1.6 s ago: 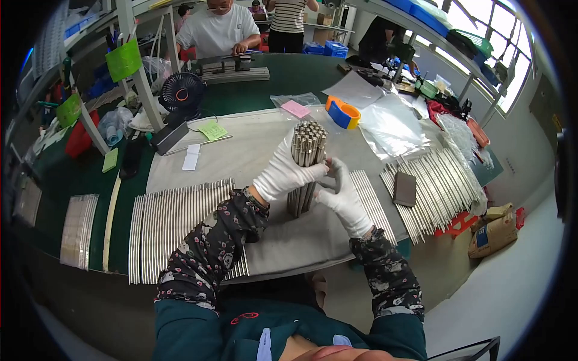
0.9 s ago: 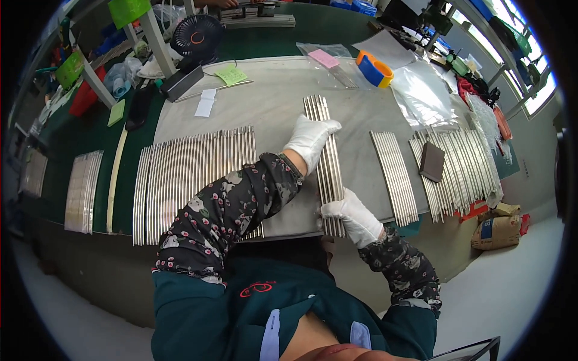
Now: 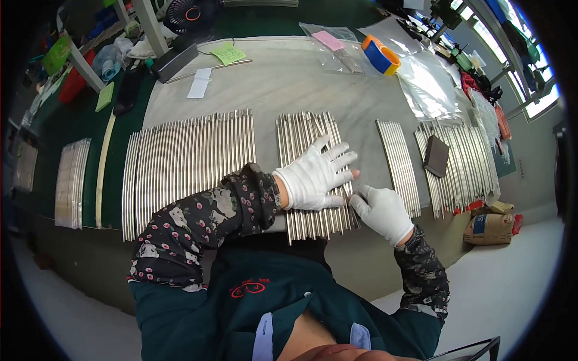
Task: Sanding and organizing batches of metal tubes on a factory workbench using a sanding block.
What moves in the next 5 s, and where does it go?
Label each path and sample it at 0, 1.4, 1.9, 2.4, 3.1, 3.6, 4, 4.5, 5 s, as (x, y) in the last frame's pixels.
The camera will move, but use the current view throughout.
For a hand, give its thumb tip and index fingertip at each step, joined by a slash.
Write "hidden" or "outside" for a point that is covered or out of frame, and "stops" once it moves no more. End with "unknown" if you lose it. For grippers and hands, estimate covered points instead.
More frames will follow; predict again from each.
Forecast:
large bundle of metal tubes: (313, 176) (300, 175) (300, 175) (300, 175) (300, 175) (298, 179) (301, 177) (298, 182) (306, 184)
small bundle of metal tubes: (399, 168) (379, 173) (403, 184) (377, 128) (364, 168) (368, 168) (370, 167) (366, 170) (366, 173)
left hand: (342, 196)/(351, 163) (366, 205)/(400, 191) (408, 203)/(420, 193) (398, 123)/(387, 114) (353, 213)/(372, 176) (364, 213)/(382, 180) (360, 217)/(380, 185) (369, 127)/(376, 103) (368, 128)/(377, 110)
right hand: (349, 198)/(360, 201) (398, 207)/(377, 214) (441, 210)/(404, 217) (370, 175)/(381, 152) (383, 177)/(395, 176) (386, 156)/(393, 162) (395, 160)/(398, 163) (397, 162)/(396, 160) (395, 161)/(393, 159)

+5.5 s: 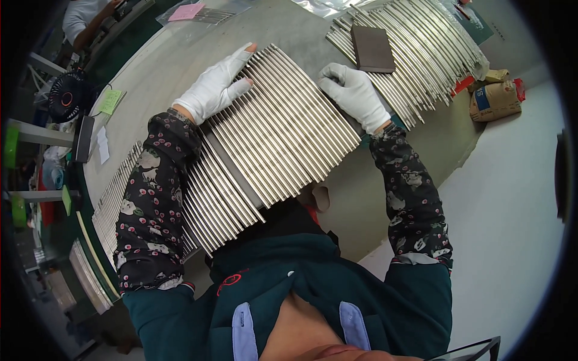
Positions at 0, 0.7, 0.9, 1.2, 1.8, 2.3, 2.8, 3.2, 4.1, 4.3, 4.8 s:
large bundle of metal tubes: (231, 173) (219, 160) (222, 162) (219, 161) (217, 165) stops
small bundle of metal tubes: (302, 114) (299, 108) (299, 108) (299, 108) (286, 113) stops
dark brown sanding block: (373, 49) (373, 49) (373, 49) (373, 49) (373, 49) (373, 49) (373, 49) (373, 49) (363, 44) (373, 42) (343, 45)
left hand: (249, 84)/(255, 51) (308, 231)/(337, 194) (316, 214)/(341, 193) (311, 203)/(328, 179) (256, 232)/(241, 178) (250, 244)/(227, 199) (250, 240)/(226, 198) (248, 238)/(226, 197) (250, 235)/(245, 183) (274, 229)/(275, 175) (296, 212)/(303, 162)
right hand: (319, 81)/(318, 80) (321, 78)/(320, 76) (322, 79)/(322, 76) (327, 78)/(327, 77) (277, 160)/(262, 107) (262, 231)/(227, 180) (261, 230)/(228, 179) (261, 228)/(226, 179) (339, 59)/(363, 26) (355, 54)/(383, 29) (341, 56)/(349, 27)

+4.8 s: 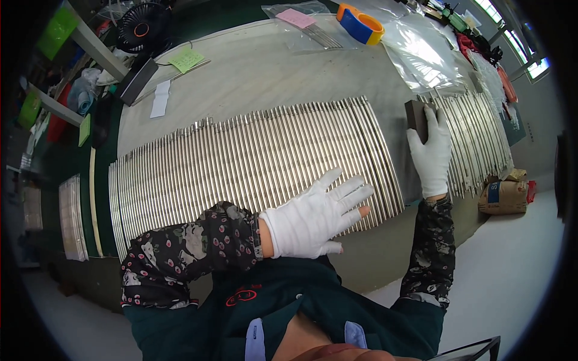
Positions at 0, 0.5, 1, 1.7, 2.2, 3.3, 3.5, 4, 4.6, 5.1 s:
dark brown sanding block: (419, 121) (365, 109) (364, 100) (329, 108) (337, 125) (363, 105) (370, 105) (381, 143) (349, 124) (346, 119)
left hand: (338, 247)/(362, 207) (376, 194)/(377, 169) (376, 195)/(377, 167) (380, 192)/(374, 173) (381, 193)/(387, 165) (378, 191)/(381, 168) (376, 192)/(384, 164) (307, 116)/(320, 93) (317, 130)/(325, 102) (320, 132)/(325, 102)
right hand: (414, 129)/(430, 108) (361, 120)/(367, 95) (349, 111)/(352, 94) (338, 119)/(336, 100) (352, 130)/(349, 111) (347, 121)/(346, 105) (361, 117)/(363, 97) (375, 157)/(382, 127) (342, 138)/(343, 110) (343, 137)/(343, 109)

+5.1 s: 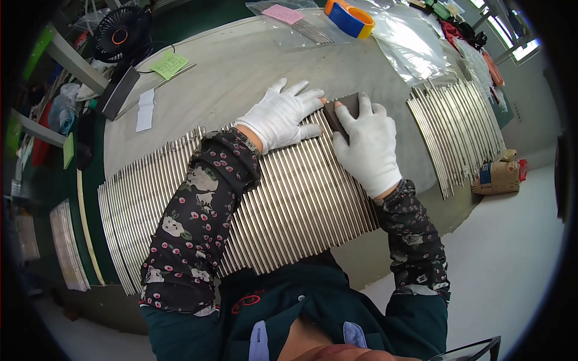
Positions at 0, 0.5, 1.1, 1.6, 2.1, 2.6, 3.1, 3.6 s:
dark brown sanding block: (346, 117) (380, 136) (395, 206) (393, 206) (392, 203) (361, 119) (363, 116) (370, 117)
left hand: (318, 133)/(321, 100) (318, 131)/(321, 100) (314, 107)/(313, 100) (316, 95)/(311, 90) (320, 85)/(318, 86) (319, 90)/(316, 91) stops
right hand: (344, 137)/(342, 108) (374, 156)/(377, 125) (372, 234)/(398, 190) (366, 228)/(398, 191) (374, 225)/(398, 186) (346, 134)/(355, 104) (348, 129)/(355, 99) (354, 132)/(359, 105)

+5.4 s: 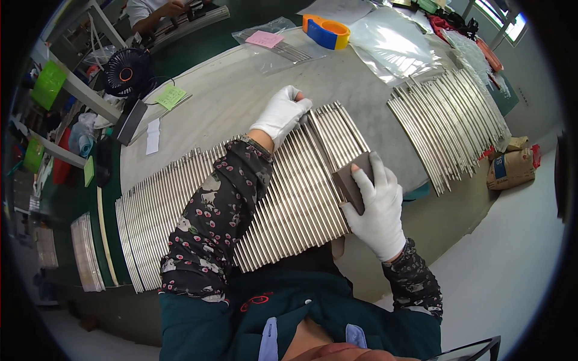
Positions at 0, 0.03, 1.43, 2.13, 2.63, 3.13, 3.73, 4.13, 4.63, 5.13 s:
dark brown sanding block: (358, 180) (358, 180) (332, 146) (398, 142) (399, 147) (398, 132) (358, 107) (355, 109) (346, 118) (337, 120)
left hand: (311, 101)/(305, 103) (311, 101)/(306, 102) (310, 105)/(308, 105) (351, 216)/(363, 175) (351, 212)/(363, 171) (361, 193)/(370, 155) (365, 192)/(372, 153) stops
right hand: (348, 202)/(354, 168) (349, 201)/(354, 166) (344, 156)/(347, 123) (397, 151)/(401, 128) (399, 156)/(399, 132) (398, 134)/(398, 116) (358, 112)/(359, 96) (358, 117)/(357, 98) (356, 123)/(352, 102) (347, 119)/(347, 101)

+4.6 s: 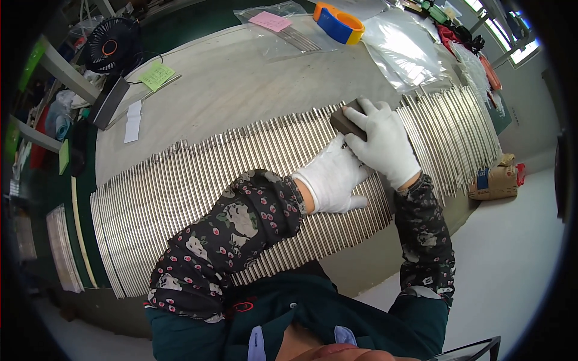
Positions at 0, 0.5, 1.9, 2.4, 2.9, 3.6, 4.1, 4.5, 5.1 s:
dark brown sanding block: (351, 121) (342, 122) (314, 110) (359, 121) (342, 230) (336, 226) (337, 227) (338, 231) (296, 157)
left hand: (362, 202)/(370, 164) (365, 201)/(373, 162) (355, 202)/(357, 176) (360, 190)/(355, 159) (263, 116)/(263, 110) (267, 110)/(269, 109) (263, 114)/(264, 112) (265, 109)/(265, 104) (269, 108)/(268, 101)
right hand: (361, 128)/(360, 104) (354, 122)/(356, 103) (300, 130)/(298, 107) (356, 139)/(359, 101) (327, 261)/(337, 218) (322, 250)/(330, 217) (320, 251)/(332, 218) (320, 252)/(335, 224) (293, 181)/(305, 133)

